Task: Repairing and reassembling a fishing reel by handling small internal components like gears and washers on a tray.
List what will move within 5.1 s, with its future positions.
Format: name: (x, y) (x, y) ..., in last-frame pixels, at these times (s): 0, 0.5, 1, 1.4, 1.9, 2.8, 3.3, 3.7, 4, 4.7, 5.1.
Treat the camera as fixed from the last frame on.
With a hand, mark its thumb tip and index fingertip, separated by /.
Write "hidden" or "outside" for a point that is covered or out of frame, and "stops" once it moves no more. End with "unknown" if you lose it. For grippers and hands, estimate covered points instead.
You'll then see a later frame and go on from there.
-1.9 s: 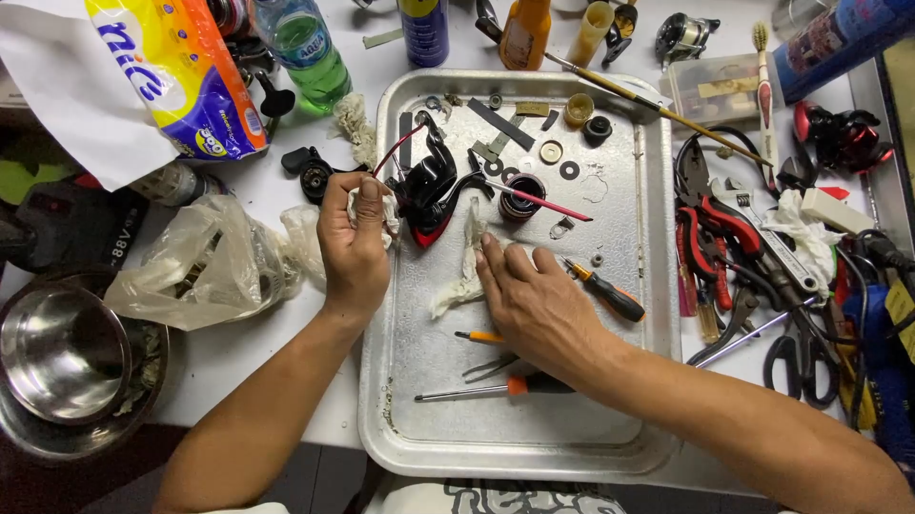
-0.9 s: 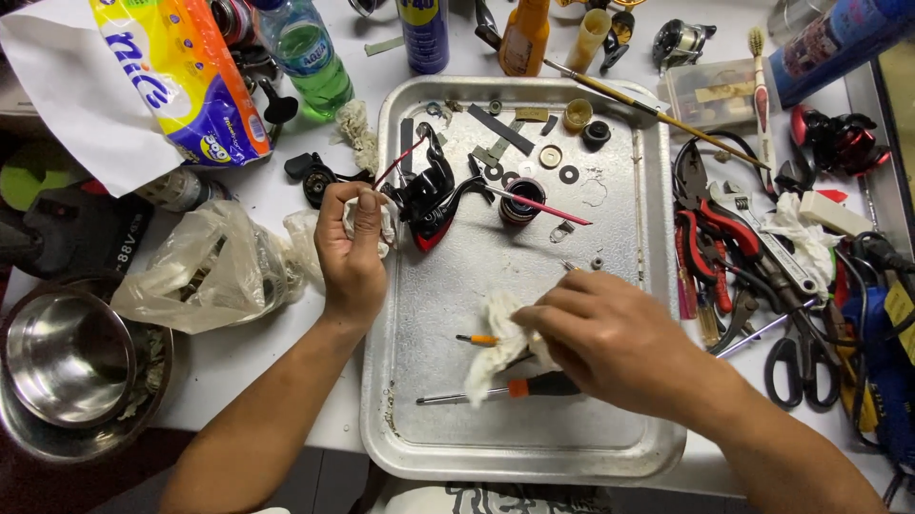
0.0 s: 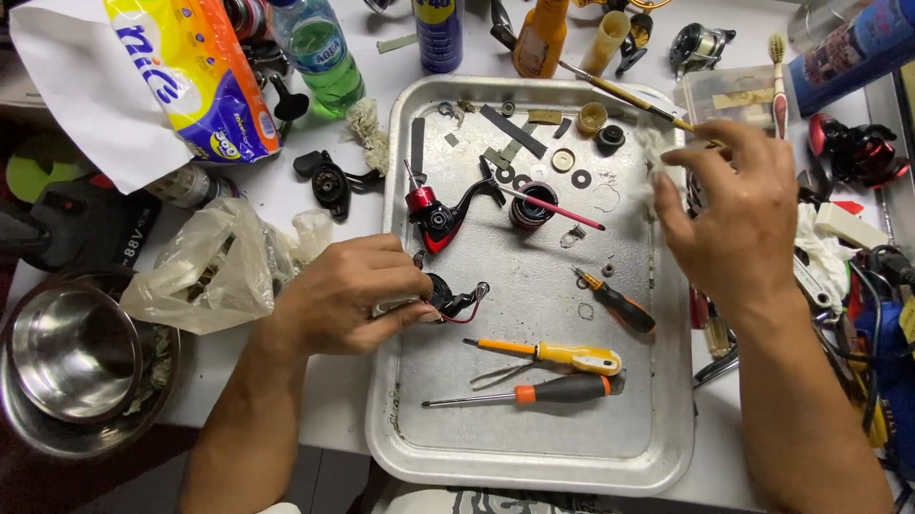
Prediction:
stained crumpled tissue: (655, 160) (629, 175) stops
white crumpled tissue: (387, 283) (385, 314) (385, 304) (413, 270) (433, 270) (432, 270) (424, 264) (461, 299) (493, 329) (484, 288) (481, 283)
small pink brush: (553, 208) (553, 208) (547, 202) (616, 186) (665, 148) (650, 127) stops
left hand: (433, 314)/(425, 301) (422, 333)/(411, 326) (423, 321)/(411, 309) (447, 304)/(444, 240) (434, 284)/(458, 264) (429, 276)/(454, 260) (414, 280)/(445, 258) (463, 332)/(484, 259) (474, 374)/(522, 330) (419, 240)/(424, 251) (409, 229)/(412, 244)
right hand: (658, 176)/(674, 158) (569, 219)/(568, 192) (572, 218)/(567, 202) (626, 206)/(630, 193) (675, 167)/(681, 154) (662, 134)/(675, 111) (572, 217)/(585, 186) (480, 332)/(477, 304) (502, 332)/(525, 341) (496, 311)/(494, 284) (495, 304)/(497, 286)

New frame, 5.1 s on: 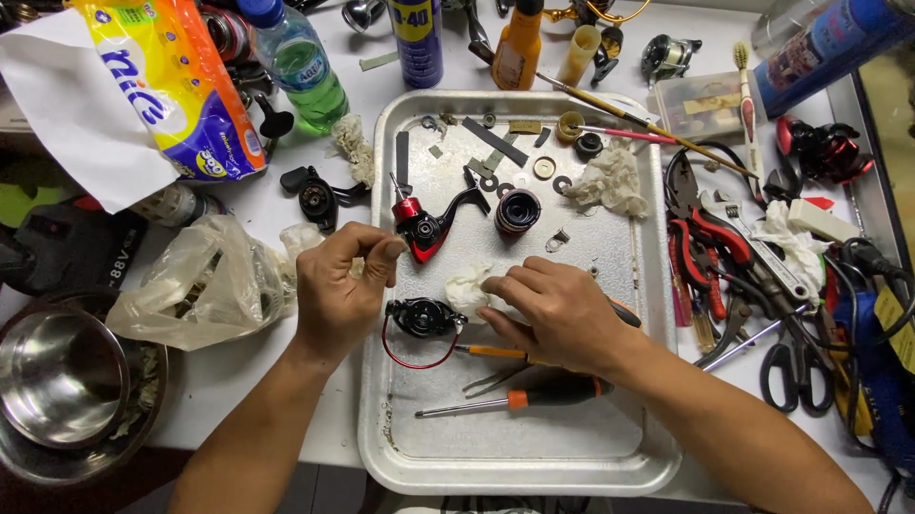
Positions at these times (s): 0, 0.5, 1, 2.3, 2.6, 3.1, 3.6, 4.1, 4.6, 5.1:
black reel rotor with red bail wire: (422, 318) (422, 318) (422, 318) (422, 318) (422, 318) (404, 323) (515, 270) (548, 257) (560, 299) (540, 316)
red and black reel body: (422, 228) (422, 228) (422, 228) (384, 209) (351, 187) (350, 198) (364, 230) (416, 301) (388, 273) (392, 268)
left hand: (394, 239)/(398, 253) (360, 237)/(383, 240) (364, 211)/(349, 188) (406, 236)/(392, 203) (369, 212)/(351, 187) (371, 220)/(336, 182) (377, 252)/(345, 213) (427, 324)/(417, 274) (378, 291)/(386, 248) (368, 282)/(385, 243)
right hand: (483, 309)/(483, 291) (491, 299)/(487, 283) (495, 272)/(494, 264) (429, 193)/(438, 204) (421, 256)/(419, 234) (421, 342)/(423, 301) (536, 294)/(514, 253) (570, 279)/(535, 236) (592, 310)/(532, 285) (577, 322)/(524, 308)

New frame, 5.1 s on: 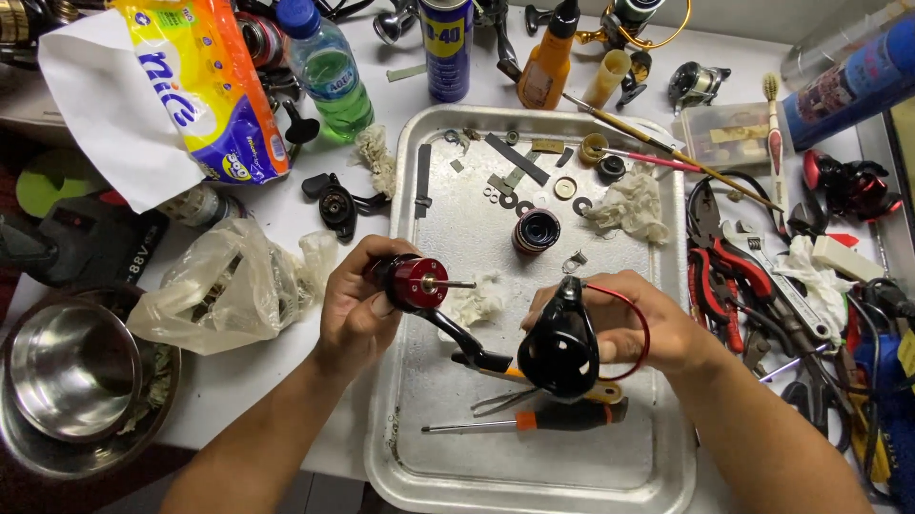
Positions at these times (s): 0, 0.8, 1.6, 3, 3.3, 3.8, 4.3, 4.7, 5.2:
black reel rotor with red bail wire: (562, 346) (528, 305) (542, 312) (535, 296) (522, 300) (507, 302) (497, 315) (475, 310) (496, 325)
red and black reel body: (412, 284) (456, 401) (429, 376) (432, 292) (442, 296) (452, 304) (452, 312) (444, 302) (450, 312)
left hand: (388, 297)/(406, 258) (467, 391)/(460, 378) (436, 364)/(435, 349) (414, 280)/(419, 263) (428, 290)/(429, 273) (456, 312)/(451, 286) (488, 358)/(461, 290) (452, 331)/(454, 279) (453, 345)/(460, 295)
right hand: (602, 356)/(546, 336) (555, 316)/(517, 303) (578, 315)/(538, 310) (538, 322)/(538, 268) (521, 321)/(521, 272) (512, 327)/(509, 281) (516, 314)/(509, 323) (528, 325)/(544, 286) (497, 358)/(517, 298)

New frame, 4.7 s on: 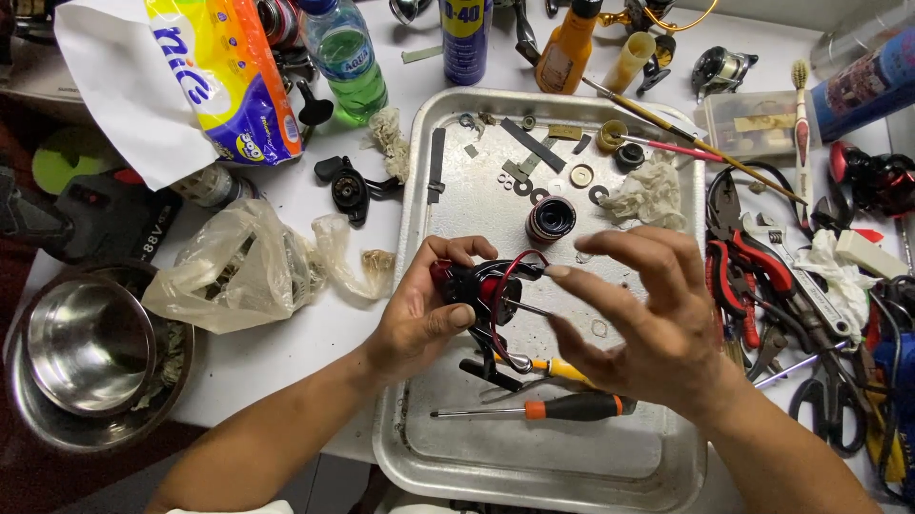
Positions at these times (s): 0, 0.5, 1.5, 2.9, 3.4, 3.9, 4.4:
black reel rotor with red bail wire: (489, 294) (511, 309) (527, 313) (531, 301) (518, 305) stops
red and black reel body: (457, 286) (464, 296) (478, 322) (482, 283) (473, 292) (472, 293) (478, 299)
left hand: (465, 314)/(468, 263) (466, 329)/(474, 278) (489, 344)/(479, 306) (474, 308)/(498, 236) (500, 355)/(497, 259) (497, 340)/(499, 272) (500, 351)/(520, 269)
right hand: (543, 311)/(561, 271) (511, 343)/(532, 283) (540, 327)/(532, 319) (527, 329)/(531, 268) (521, 339)/(524, 278) (517, 340)/(525, 286) (517, 347)/(526, 287)

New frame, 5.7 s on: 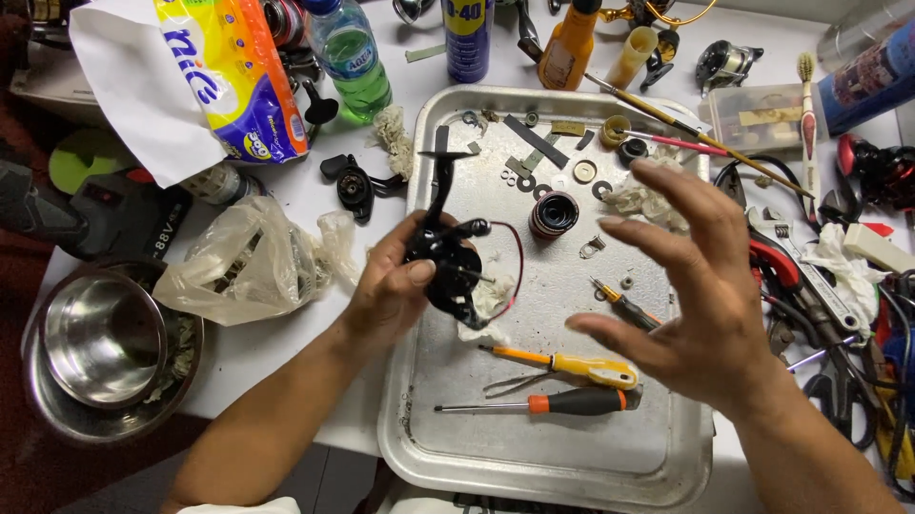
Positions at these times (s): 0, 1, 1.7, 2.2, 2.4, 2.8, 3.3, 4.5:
black reel rotor with red bail wire: (456, 271) (467, 241) (471, 246) (456, 216) (454, 206) (462, 204) stops
red and black reel body: (429, 246) (453, 270) (461, 278) (447, 245) (448, 238) stops
small black and orange screwdriver: (628, 310) (628, 310) (628, 310) (628, 310) (628, 310) (628, 310) (646, 311) (588, 334)
metal tweezers: (516, 383) (516, 383) (516, 383) (516, 383) (516, 383) (516, 383) (516, 383) (542, 382)
left hand: (428, 269)/(451, 225) (469, 262)/(467, 233) (483, 295)/(465, 252) (471, 263)/(456, 211) (472, 255)/(457, 204) (455, 266)/(477, 217) (499, 330)/(504, 302) (534, 396)/(535, 381)
right hand: (568, 325)/(612, 219) (662, 234)/(708, 151) (750, 186)/(793, 124) unknown

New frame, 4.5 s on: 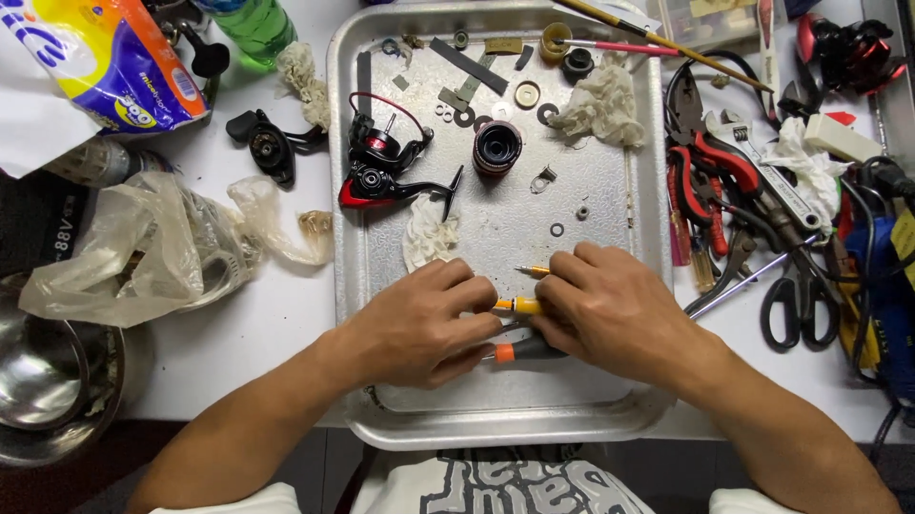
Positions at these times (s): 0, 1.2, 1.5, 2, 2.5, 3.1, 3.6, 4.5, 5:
white crumpled tissue: (429, 234) (429, 234) (429, 234) (429, 234) (429, 234) (429, 234) (429, 234) (425, 245) (447, 259)
yellow screwdriver: (523, 306) (712, 191) stops
small black and orange screwdriver: (543, 273) (650, 229) (661, 235) (533, 357) (777, 193) (789, 211) (774, 212) stops
large gray and orange screwdriver: (505, 353) (505, 353) (505, 353) (505, 350) (747, 178) (732, 193) stops
metal tweezers: (503, 328) (500, 337) (498, 334) (463, 278) (473, 298) (475, 304) (465, 270) (610, 213) (478, 242)
left hand: (493, 346)/(491, 329) (483, 342)/(467, 329) (487, 336)/(476, 322) (457, 283)/(444, 271) (469, 306)/(458, 288) (471, 312)/(461, 293) (457, 278)/(444, 262) (427, 288)/(419, 262) (415, 245)/(407, 215)
right hand: (537, 314)/(557, 303) (630, 247)/(642, 225) (647, 260)/(649, 229) (533, 357)/(539, 339) (744, 208)/(772, 194) (753, 194)/(787, 178) (606, 255)/(624, 220) (610, 227)/(612, 209) (491, 264)/(493, 247)

